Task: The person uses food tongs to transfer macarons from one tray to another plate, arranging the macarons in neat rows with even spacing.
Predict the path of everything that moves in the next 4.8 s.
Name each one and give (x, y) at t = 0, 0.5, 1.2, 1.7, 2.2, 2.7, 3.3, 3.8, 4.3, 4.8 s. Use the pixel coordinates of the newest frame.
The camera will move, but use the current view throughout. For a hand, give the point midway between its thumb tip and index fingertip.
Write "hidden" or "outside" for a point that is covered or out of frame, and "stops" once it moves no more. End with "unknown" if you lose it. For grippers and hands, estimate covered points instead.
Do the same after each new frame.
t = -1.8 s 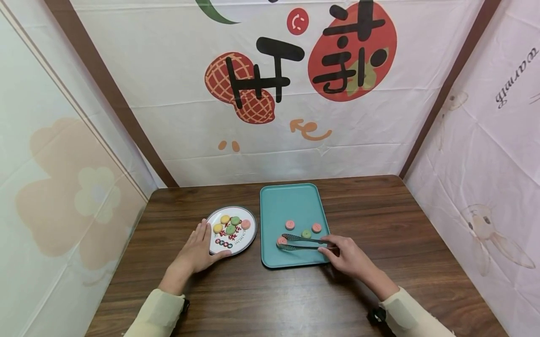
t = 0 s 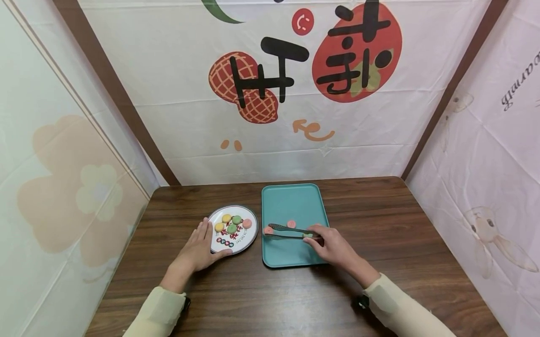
dark metal food tongs: (293, 233) (286, 232) (276, 231) (271, 231) (267, 230) (265, 229) (265, 229) (265, 229) (267, 228) (283, 222)
pink macaron: (268, 230) (261, 230) (251, 229) (246, 230) (245, 231) stops
right hand: (293, 238) (285, 235) (273, 232) (267, 231) (263, 229) (261, 230) (260, 230) (260, 231) (264, 227) (280, 225)

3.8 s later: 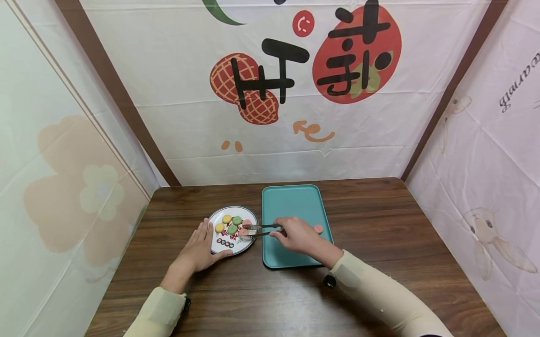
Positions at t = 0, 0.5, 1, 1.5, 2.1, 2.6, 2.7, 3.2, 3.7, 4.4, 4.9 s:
dark metal food tongs: (265, 229) (267, 228) (283, 222) (297, 223) (309, 225) (312, 226) stops
right hand: (260, 231) (264, 228) (280, 225) (295, 225) (306, 228) (311, 230) stops

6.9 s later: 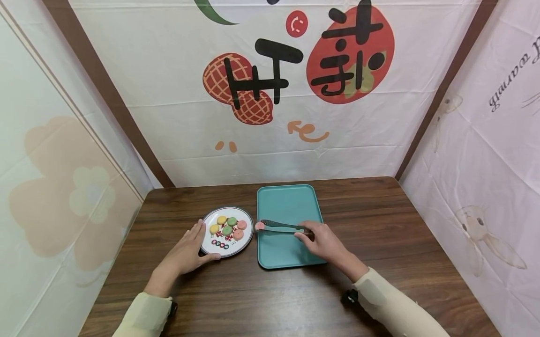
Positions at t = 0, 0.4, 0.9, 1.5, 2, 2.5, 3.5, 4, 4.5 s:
dark metal food tongs: (284, 228) (276, 229) (269, 229) (262, 231) (255, 232) (250, 233) (240, 237) (234, 238) (231, 239)
pink macaron: (260, 226) (251, 226) (243, 227) (236, 230) (230, 231) (224, 233) (216, 238) (212, 238) (210, 239)
right hand: (284, 231) (276, 230) (268, 230) (261, 231) (255, 232) (250, 233) (239, 239) (234, 240) (230, 239)

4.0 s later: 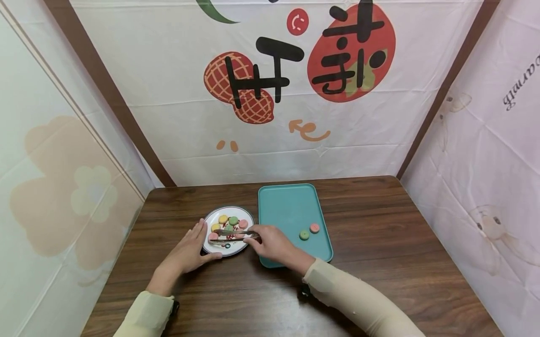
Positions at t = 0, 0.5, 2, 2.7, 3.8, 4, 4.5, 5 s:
dark metal food tongs: (235, 237) (232, 237) (237, 236) (252, 231) (276, 225) (279, 224) (290, 223) (300, 221)
right hand: (235, 238) (231, 237) (237, 239) (249, 234) (273, 228) (278, 228) (289, 226) (299, 226)

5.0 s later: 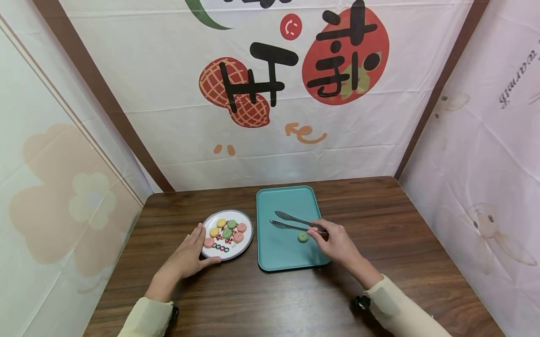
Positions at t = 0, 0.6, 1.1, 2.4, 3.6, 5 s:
dark metal food tongs: (298, 224) (310, 226) (318, 233) (325, 241) (324, 241) (308, 236)
green macaron: (303, 237) (303, 237) (303, 237) (303, 237) (300, 235) (284, 230)
right hand: (297, 229) (309, 232) (316, 237) (325, 246) (324, 246) (308, 242)

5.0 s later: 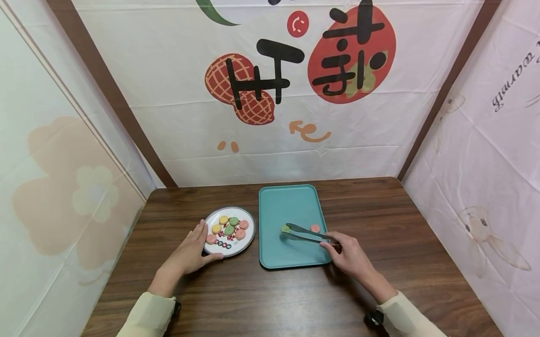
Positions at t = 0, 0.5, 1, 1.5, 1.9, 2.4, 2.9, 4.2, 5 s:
dark metal food tongs: (310, 235) (302, 234) (294, 234) (284, 234) (278, 234) (269, 235) (262, 236) (247, 238) (244, 238)
green macaron: (286, 228) (278, 228) (268, 229) (258, 230) (252, 230) (242, 232) (236, 233) (225, 239) (223, 239)
right hand: (310, 240) (302, 238) (293, 239) (283, 237) (277, 236) (267, 236) (260, 237) (244, 240) (242, 240)

